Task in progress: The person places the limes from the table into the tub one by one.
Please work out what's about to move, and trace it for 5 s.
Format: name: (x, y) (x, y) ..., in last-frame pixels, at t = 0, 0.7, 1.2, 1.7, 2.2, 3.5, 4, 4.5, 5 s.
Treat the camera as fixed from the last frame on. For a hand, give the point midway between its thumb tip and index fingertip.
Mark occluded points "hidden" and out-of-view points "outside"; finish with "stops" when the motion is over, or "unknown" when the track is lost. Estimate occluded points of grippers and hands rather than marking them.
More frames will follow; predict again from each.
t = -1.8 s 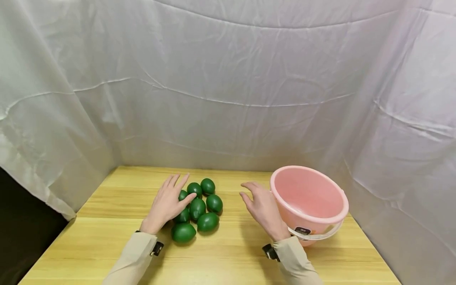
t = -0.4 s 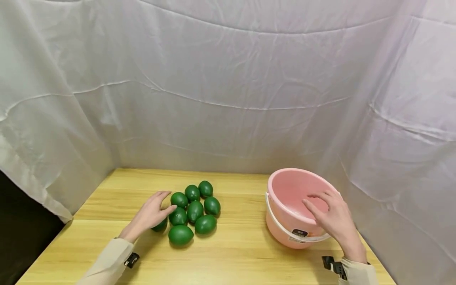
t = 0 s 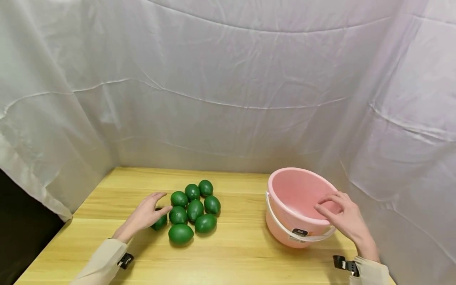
green lime: (159, 220) (159, 220) (160, 219) (158, 213) (159, 198) (180, 188) (194, 185) (209, 181) (225, 184)
left hand: (171, 198) (165, 208) (167, 210) (166, 206) (166, 194) (192, 182) (204, 182) (219, 179) (236, 182)
right hand: (317, 207) (333, 219) stops

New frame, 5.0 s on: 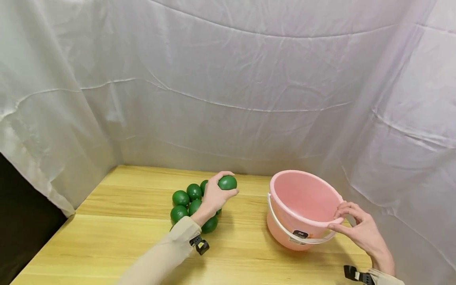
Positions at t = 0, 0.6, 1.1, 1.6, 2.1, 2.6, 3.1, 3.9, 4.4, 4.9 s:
green lime: (227, 184) (245, 183) (257, 180) (269, 183) (279, 186) (283, 188) (284, 188) (297, 209) hidden hidden
left hand: (238, 182) (252, 183) (266, 179) (277, 182) (285, 185) (287, 187) (288, 187) (287, 187) (281, 187) (263, 185)

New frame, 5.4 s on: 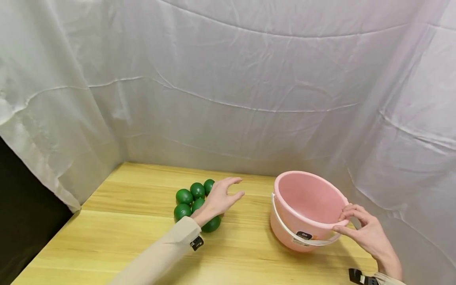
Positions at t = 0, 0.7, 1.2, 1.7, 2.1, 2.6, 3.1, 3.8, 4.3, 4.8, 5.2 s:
green lime: (185, 231) (185, 231) (185, 231) (185, 231) (185, 231) (187, 234) (187, 236) (187, 233) (185, 227) (184, 217) (185, 209)
left hand: (245, 186) (215, 193) (201, 198) (193, 206) (189, 221) (188, 232) (189, 235) (191, 234) (189, 230) (190, 222) (191, 211)

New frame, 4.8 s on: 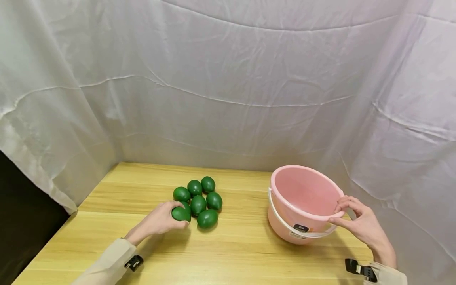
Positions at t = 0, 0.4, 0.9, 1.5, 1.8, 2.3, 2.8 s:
green lime: (181, 215) (181, 206) (188, 197) (199, 194) (207, 192) (218, 184) (232, 180)
left hand: (188, 219) (188, 208) (199, 198) (210, 194) (218, 192) (229, 184) (241, 181)

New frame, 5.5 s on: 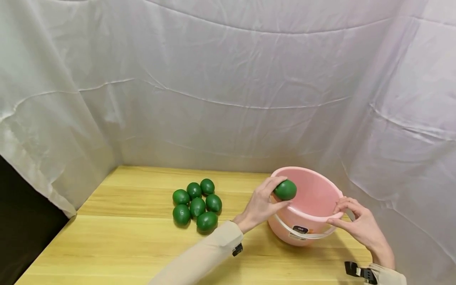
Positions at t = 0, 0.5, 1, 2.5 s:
green lime: (285, 190) (286, 189) (289, 190) (287, 203)
left hand: (290, 190) (291, 189) (290, 189) (260, 187)

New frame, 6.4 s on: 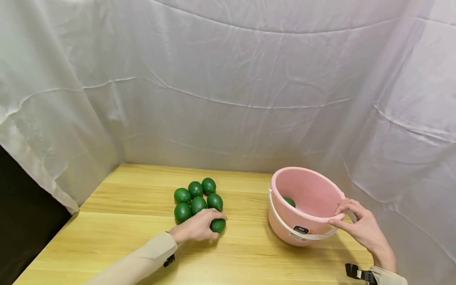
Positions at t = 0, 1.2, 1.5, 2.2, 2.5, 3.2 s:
green lime: (217, 225) (223, 202) (226, 198) (233, 191) (240, 188) (254, 186)
left hand: (225, 226) (233, 203) (234, 199) (242, 192) (250, 190) (264, 187)

